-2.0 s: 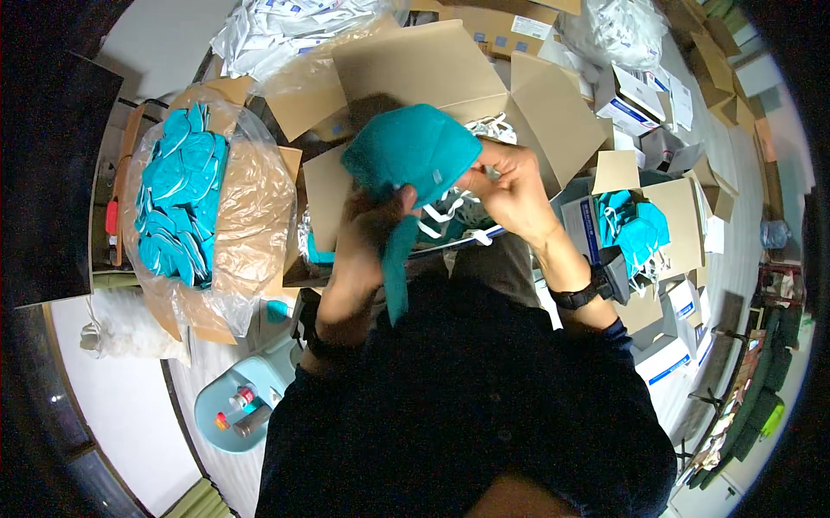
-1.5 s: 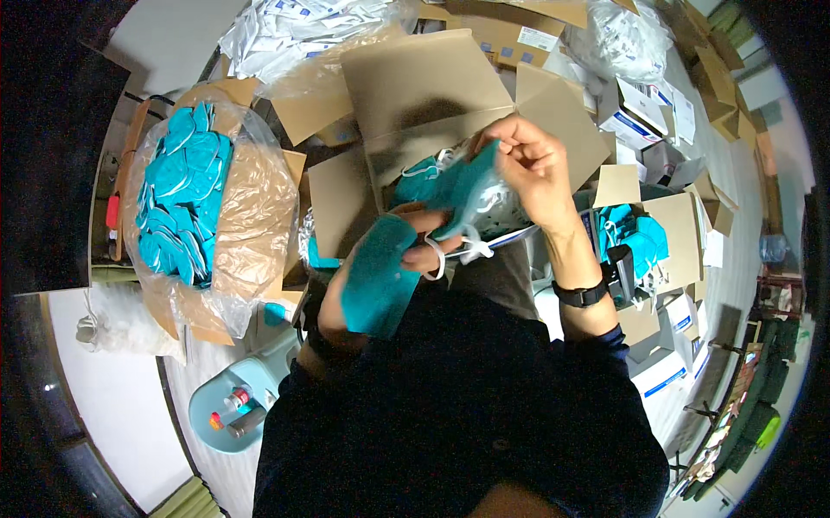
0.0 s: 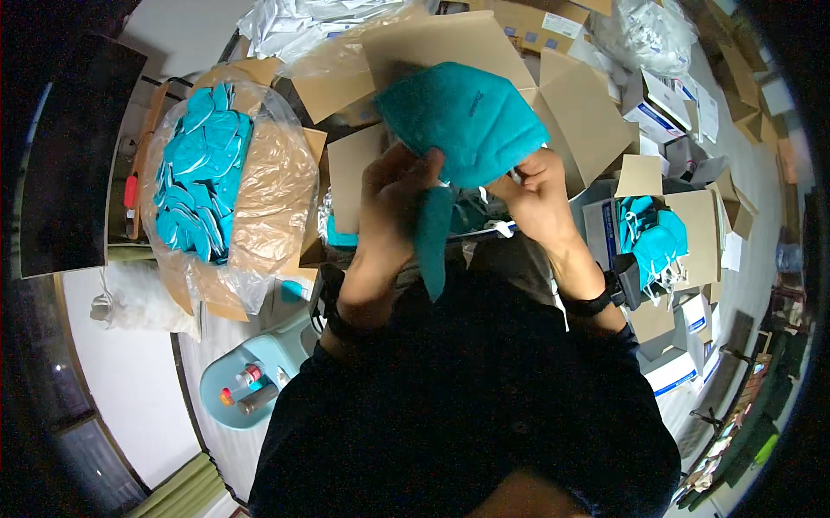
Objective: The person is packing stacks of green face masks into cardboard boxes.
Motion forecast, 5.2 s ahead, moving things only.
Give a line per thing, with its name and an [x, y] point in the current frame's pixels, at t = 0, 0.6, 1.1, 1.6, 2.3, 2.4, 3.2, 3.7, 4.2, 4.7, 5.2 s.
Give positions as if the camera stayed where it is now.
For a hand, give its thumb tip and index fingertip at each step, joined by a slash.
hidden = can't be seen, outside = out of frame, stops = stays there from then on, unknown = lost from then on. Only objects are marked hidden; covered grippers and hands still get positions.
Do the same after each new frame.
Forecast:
teal folded face mask: [463, 123] [412, 140] [379, 162] [195, 150] hidden hidden hidden hidden hidden hidden hidden
teal folded face mask: [433, 240] [393, 217] [344, 173] hidden hidden hidden hidden hidden hidden hidden hidden
teal face mask with white straps: hidden hidden hidden hidden [448, 115] [449, 114] [520, 100] [506, 92] [517, 138] [507, 151] [531, 149]
left hand: [445, 169]/[444, 157] [361, 143]/[371, 141] [355, 188]/[359, 172] [203, 145]/[204, 147] [422, 150]/[415, 150] [430, 146]/[425, 145] [458, 113]/[459, 107] [503, 144]/[505, 138] [448, 123]/[461, 143] [477, 140]/[478, 173] [458, 183]/[440, 205]
right hand: [479, 168]/[474, 162] [459, 155]/[451, 135] [400, 177]/[394, 155] [479, 157]/[473, 142] [483, 131]/[478, 119] [484, 132]/[479, 119] [544, 77]/[541, 87] [533, 70]/[529, 81] [553, 96]/[560, 75] [503, 121]/[509, 126] [573, 88]/[577, 94]

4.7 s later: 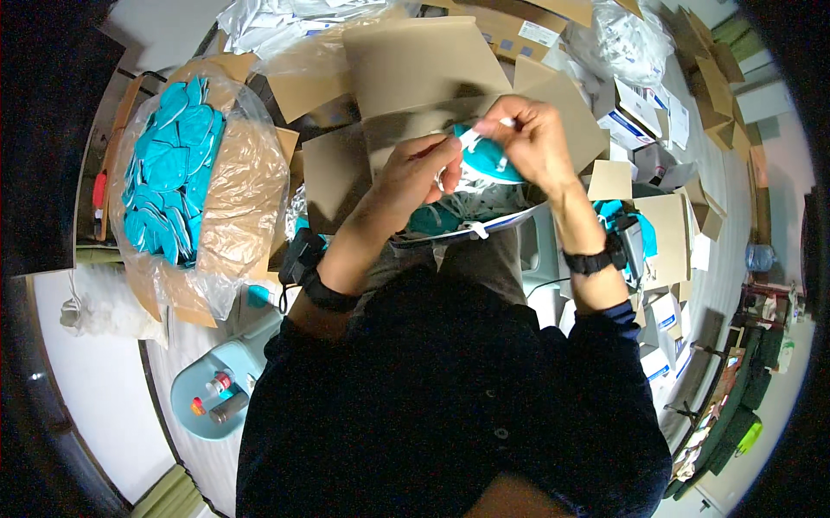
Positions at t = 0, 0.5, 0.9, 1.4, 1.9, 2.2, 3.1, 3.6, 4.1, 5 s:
teal face mask with white straps: [486, 154] [508, 153] [481, 148] [515, 158] [511, 158] [523, 164] hidden hidden hidden [565, 171]
teal face mask with white straps: hidden hidden hidden hidden [447, 188] [442, 134] [502, 123] [513, 116] [450, 187] [498, 158]
left hand: [459, 141]/[458, 174] [437, 184]/[418, 207] [449, 145]/[448, 147] [428, 144]/[440, 122] [422, 188]/[439, 178] [406, 146]/[412, 125] [446, 127]/[444, 120] [469, 152]/[472, 154] [429, 119]/[441, 145] [414, 157]/[401, 181]
right hand: [483, 125]/[488, 130] [551, 95]/[554, 102] [540, 89]/[542, 97] [542, 95]/[537, 113] [535, 106]/[531, 116] [551, 108]/[545, 112] [531, 94]/[527, 109] [545, 90]/[543, 107] [531, 116]/[540, 87] [558, 100]/[561, 109]

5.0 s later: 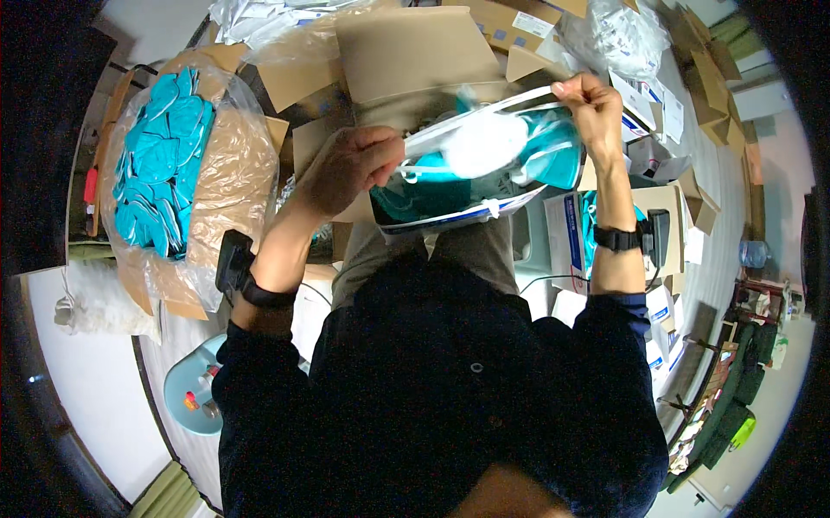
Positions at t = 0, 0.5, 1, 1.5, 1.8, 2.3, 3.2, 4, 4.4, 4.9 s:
teal face mask with white straps: [554, 155] [521, 153] [523, 145] hidden hidden hidden hidden hidden hidden hidden
teal face mask with white straps: [484, 142] [460, 135] [486, 102] hidden hidden hidden hidden hidden hidden hidden
teal face mask with white straps: hidden [426, 168] [423, 143] [470, 100] [475, 101] [488, 121] [477, 158] [435, 116] [432, 127] [467, 134]
left hand: [397, 143]/[385, 167] [411, 116]/[419, 94] [400, 137]/[385, 132] [432, 136]/[416, 133] [428, 153]/[427, 155] [407, 88]/[420, 121] [459, 106]/[458, 139] [443, 142]/[442, 172] [412, 164]/[407, 196] [386, 194]/[375, 229]
right hand: [545, 84]/[549, 93] [521, 90]/[520, 107] [536, 86]/[531, 84] [496, 81]/[493, 91] [503, 80]/[499, 88] [563, 81]/[553, 84] [476, 93]/[472, 109] [462, 70]/[488, 80] [449, 64]/[474, 69] [474, 60]/[494, 64]

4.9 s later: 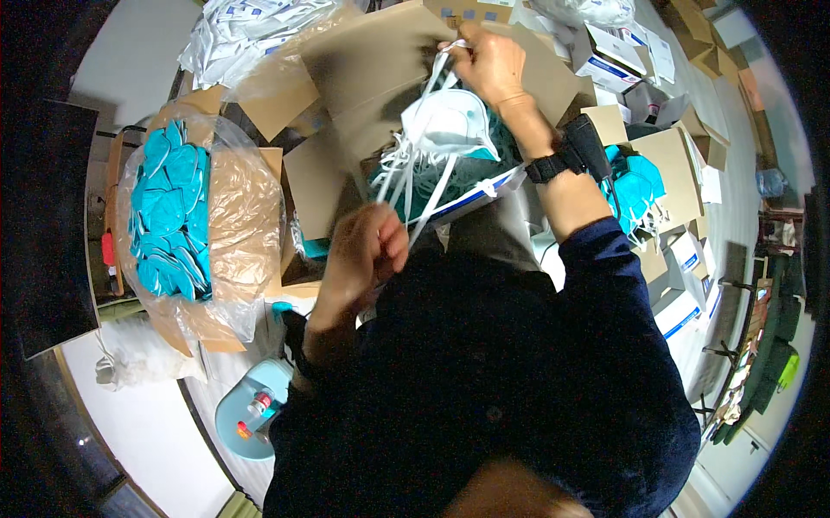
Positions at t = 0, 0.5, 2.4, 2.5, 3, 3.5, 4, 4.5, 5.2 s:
teal face mask with white straps: [449, 124] [467, 113] hidden hidden hidden hidden hidden hidden hidden
teal face mask with white straps: hidden hidden [441, 76] [439, 78] [455, 93] [409, 98] [430, 112] [419, 77] [477, 94]
left hand: [381, 200]/[378, 235] [402, 149]/[417, 156] [425, 112]/[418, 113] [444, 129]/[442, 131] [358, 127]/[365, 144] [425, 122]/[432, 149] [459, 127]/[458, 152] [427, 154]/[430, 138] [391, 180]/[394, 181]
right hand: [443, 49]/[464, 48] [495, 77]/[485, 68] [470, 67]/[470, 86] [470, 64]/[466, 78] [492, 73]/[491, 77] [438, 139]/[413, 125] [483, 69]/[477, 66] [496, 24]/[488, 32] [517, 45]/[501, 49]

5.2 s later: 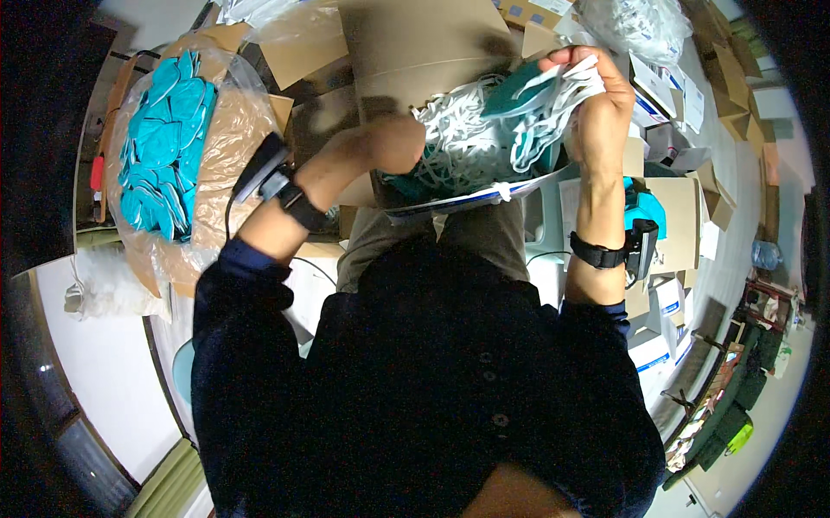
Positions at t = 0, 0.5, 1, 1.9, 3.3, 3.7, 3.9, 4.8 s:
teal face mask with white straps: [519, 91] [512, 117] [529, 124] [523, 125] [509, 139] [478, 121] [470, 133] hidden
teal face mask with white straps: hidden hidden hidden hidden [464, 25] [450, 10] [466, 16] [491, 24]
left hand: [399, 155]/[401, 156] [413, 151]/[415, 137] [452, 162]/[452, 150] [431, 145]/[432, 143] [419, 26]/[423, 21] [405, 15]/[404, 14] [429, 30]/[426, 35] [393, 110]/[397, 113]
right hand: [575, 55]/[556, 53] [584, 61]/[561, 65] [600, 70]/[579, 73] [639, 72]/[617, 72] [514, 84]/[523, 91] [501, 98]/[498, 70] [508, 47]/[501, 64] [535, 33]/[533, 64]

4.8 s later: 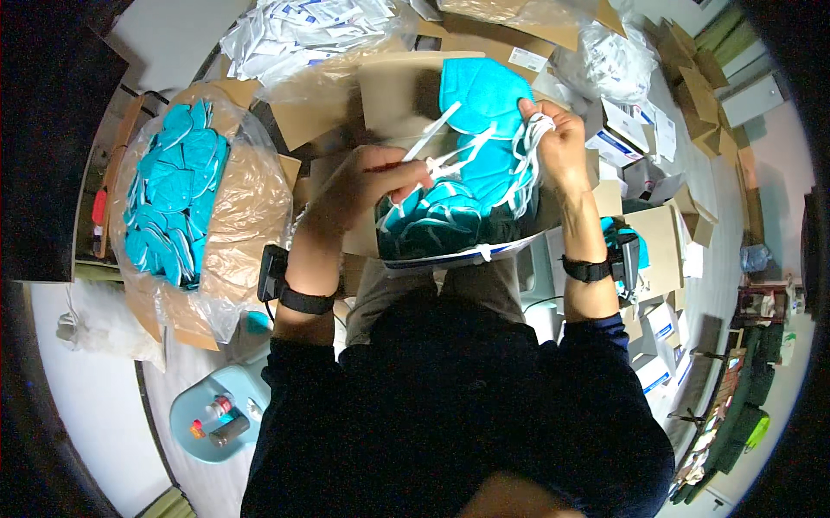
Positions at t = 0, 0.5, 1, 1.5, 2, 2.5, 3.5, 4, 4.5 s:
teal face mask with white straps: [485, 97] [450, 153] [461, 204] [472, 137] [506, 135] [483, 161] [505, 181] hidden hidden
teal face mask with white straps: hidden hidden hidden hidden hidden hidden [453, 204] [451, 204] [477, 139]
left hand: [408, 174]/[410, 177] [408, 126]/[424, 133] [472, 153]/[470, 183] [495, 170]/[490, 196] [462, 206]/[456, 227] [456, 184]/[454, 195] [481, 156]/[482, 146] [433, 221]/[435, 213] [444, 148]/[445, 145]
right hand: [520, 102]/[519, 128] [505, 135]/[520, 123] [485, 176]/[465, 170] [526, 120]/[519, 112] [555, 101]/[550, 98] [531, 123]/[523, 120] [569, 124]/[540, 131] [592, 129]/[569, 146] [518, 152]/[522, 165]

